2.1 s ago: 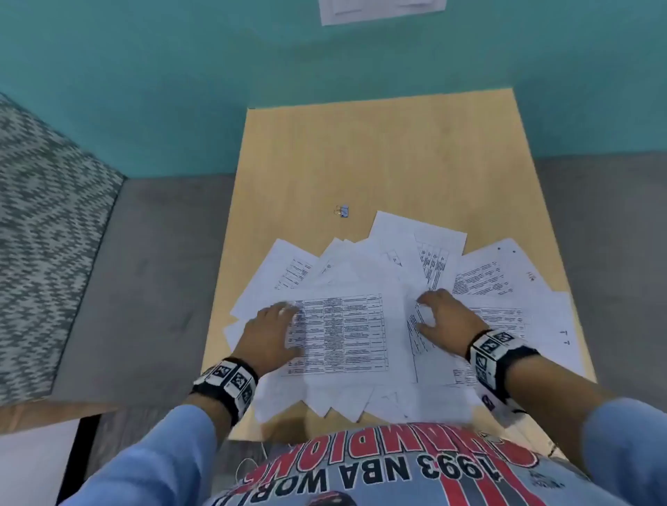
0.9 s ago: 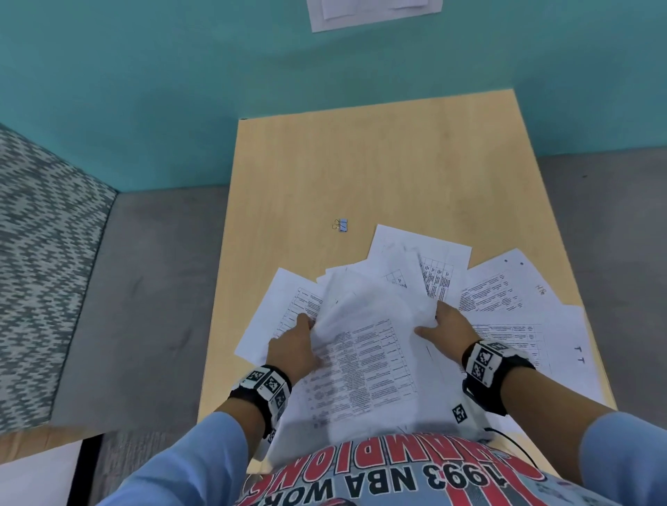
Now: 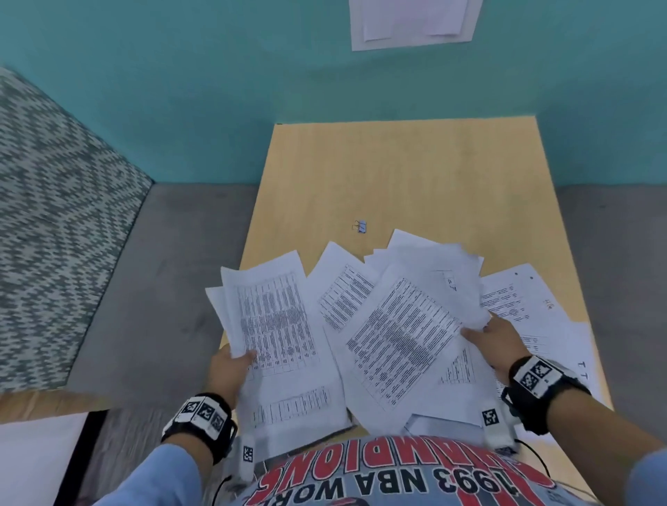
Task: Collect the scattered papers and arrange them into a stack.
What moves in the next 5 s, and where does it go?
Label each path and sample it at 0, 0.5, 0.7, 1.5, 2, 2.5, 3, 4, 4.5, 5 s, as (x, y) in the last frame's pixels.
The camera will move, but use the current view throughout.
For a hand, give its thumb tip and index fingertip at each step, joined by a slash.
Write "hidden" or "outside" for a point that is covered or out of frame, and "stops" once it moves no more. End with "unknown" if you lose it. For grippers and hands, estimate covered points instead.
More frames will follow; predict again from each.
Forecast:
printed white papers: (375, 339) (396, 315) (401, 305) (408, 258) (429, 247) (438, 235) (448, 227) (428, 265) (429, 270) (437, 283)
left hand: (253, 353)/(248, 349) (260, 320)/(258, 308) (294, 291)/(297, 272) (330, 265)/(323, 233) (354, 281)/(352, 252) (359, 284)/(359, 246) (368, 257)/(354, 227) (390, 286)/(387, 264) (384, 275)/(381, 274) (394, 281)/(396, 270)
right hand: (461, 330)/(464, 316) (510, 324)/(507, 308) (506, 321)/(504, 323) (548, 258)/(519, 232) (509, 274)/(487, 244) (506, 270)/(507, 239) (516, 275)/(524, 268) (470, 281)/(465, 278) (477, 277)/(483, 268) (478, 280)/(484, 274)

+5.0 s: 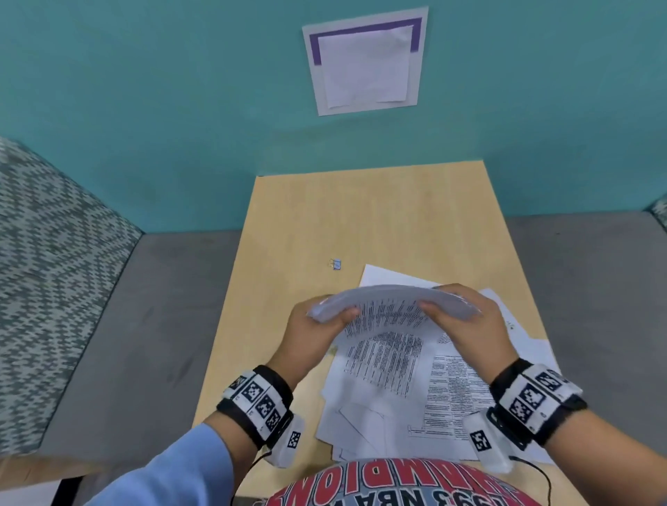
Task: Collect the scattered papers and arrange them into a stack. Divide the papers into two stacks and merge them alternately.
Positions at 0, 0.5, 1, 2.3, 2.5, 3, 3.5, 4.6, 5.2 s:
printed white papers: (390, 310) (394, 309) (394, 320) (403, 313) (397, 329) (419, 331) (298, 338) (306, 373) (299, 394)
left hand: (354, 311)/(355, 300) (357, 309)/(352, 291) (355, 302)/(350, 313) (333, 325)/(329, 314) (334, 329)/(323, 310) (379, 327)/(379, 325) (291, 326)/(261, 340) (295, 361)/(266, 378) (284, 387)/(254, 415)
right hand: (423, 304)/(427, 299) (424, 306)/(426, 298) (424, 304)/(426, 292) (463, 321)/(468, 306) (457, 341)/(455, 329) (445, 335)/(430, 323) (417, 340)/(453, 349) (455, 405)/(453, 345) (462, 392)/(440, 353)

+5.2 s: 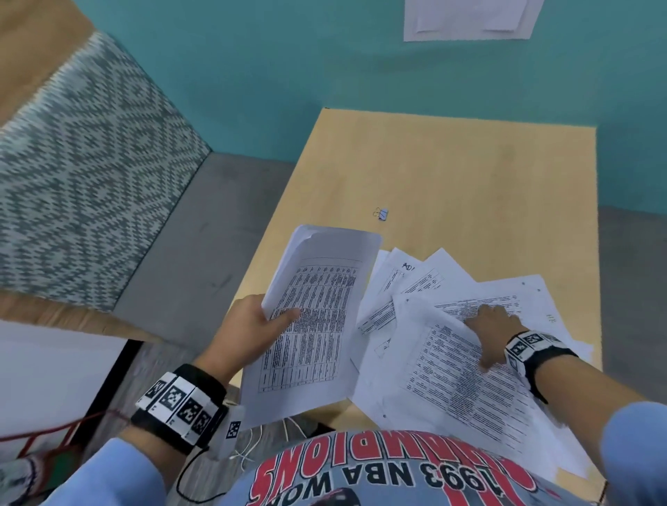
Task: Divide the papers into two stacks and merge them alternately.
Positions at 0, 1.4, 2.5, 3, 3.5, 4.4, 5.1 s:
printed white papers: (311, 321) (298, 301) (431, 266) (469, 252) (496, 225) (446, 278) (439, 278)
left hand: (299, 312)/(266, 326) (289, 290)/(253, 298) (349, 236)/(347, 240) (323, 223)/(308, 245) (389, 232)/(402, 237) (390, 279)/(398, 269) (390, 268)/(394, 252)
right hand: (478, 371)/(467, 329) (438, 319)/(430, 316) (551, 265)/(547, 234) (589, 267)/(594, 255) (606, 190)/(593, 155) (479, 297)/(481, 285) (484, 289)/(484, 277)

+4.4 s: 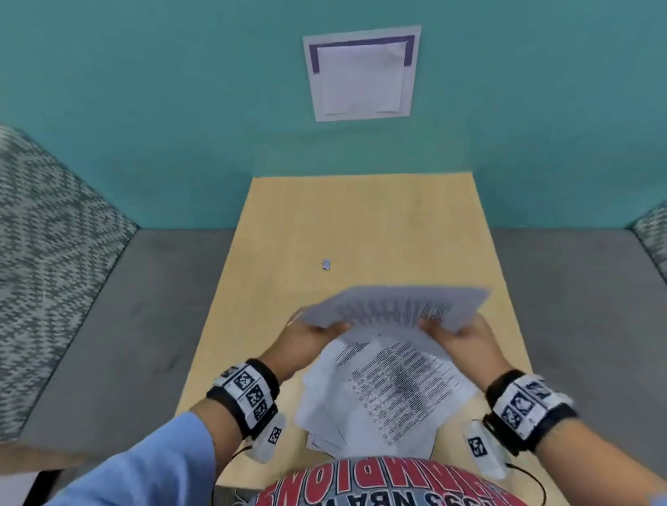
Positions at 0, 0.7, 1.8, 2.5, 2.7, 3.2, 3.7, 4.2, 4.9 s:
printed white papers: (392, 311) (386, 312) (389, 328) (390, 326) (396, 295) (383, 325) (390, 328) (401, 342) (242, 331)
left hand: (345, 322)/(351, 311) (343, 312)/(344, 297) (353, 335)/(349, 309) (344, 309)/(323, 320) (326, 297)/(329, 275) (321, 333)/(322, 329) (336, 332)/(332, 308) (376, 335)/(374, 328) (234, 320)/(208, 332)
right hand: (421, 322)/(420, 311) (424, 314)/(420, 304) (412, 337)/(415, 322) (478, 313)/(491, 288) (469, 306)/(466, 288) (444, 335)/(444, 335) (445, 340)/(443, 333) (430, 324)/(413, 315) (396, 389)/(446, 386)

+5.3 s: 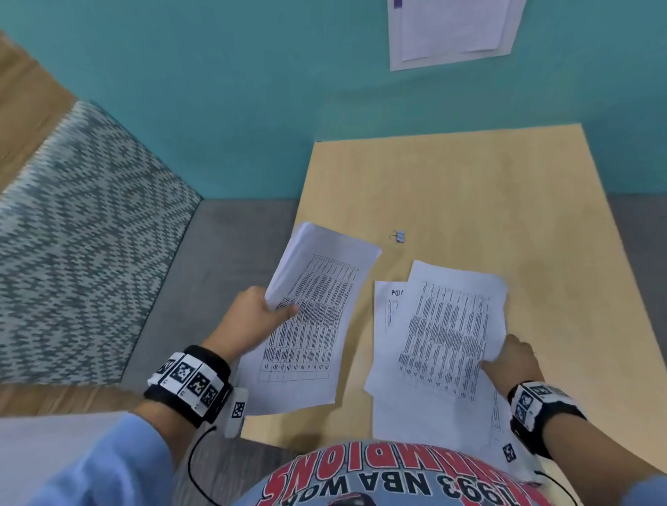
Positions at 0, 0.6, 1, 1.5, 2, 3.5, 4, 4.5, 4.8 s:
printed white papers: (307, 318) (304, 321) (455, 314) (498, 297) (512, 314) (505, 315) (501, 292) (498, 327) (494, 314)
left hand: (298, 308)/(272, 318) (297, 306)/(273, 317) (339, 297)/(309, 307) (432, 286)/(427, 274) (449, 317)/(455, 306) (443, 291)/(444, 280) (430, 270)/(426, 277) (425, 329)/(423, 314) (413, 305)/(415, 303)
right hand: (478, 363)/(501, 354) (500, 363)/(501, 349) (562, 320)/(563, 293) (550, 313)/(534, 283) (551, 319)/(564, 330) (543, 310)/(552, 305) (599, 324)/(586, 310) (571, 342)/(570, 334) (577, 329)/(579, 321)

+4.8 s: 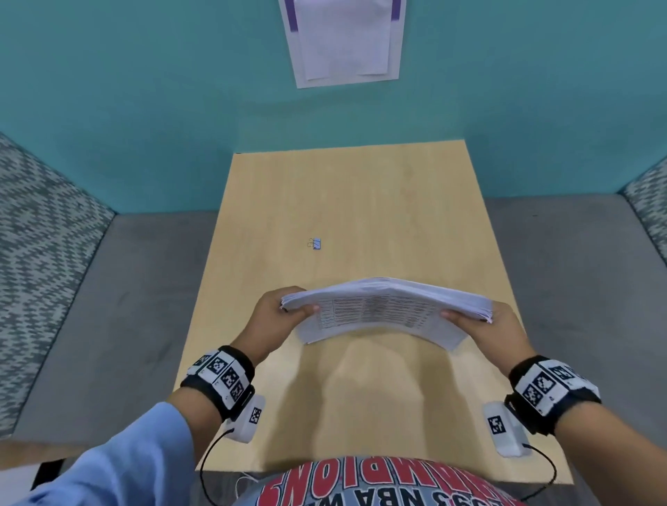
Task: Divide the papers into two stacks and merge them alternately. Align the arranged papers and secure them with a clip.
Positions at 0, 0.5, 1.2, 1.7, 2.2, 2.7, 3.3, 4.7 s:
printed white papers: (384, 309) (375, 321) (395, 322) (376, 325) (353, 327) (379, 282) (370, 311) (237, 328)
left hand: (314, 307)/(316, 305) (407, 343)/(411, 281) (351, 308)/(343, 307) (324, 310)/(301, 312) (323, 298)/(317, 300) (340, 292)/(335, 257) (339, 287)/(340, 283) (221, 299)/(224, 317)
right hand: (448, 314)/(449, 307) (435, 336)/(431, 318) (437, 324)/(430, 327) (463, 324)/(462, 334) (384, 312)/(395, 328) (417, 271)/(409, 251) (411, 275)/(399, 287) (318, 246)/(321, 238)

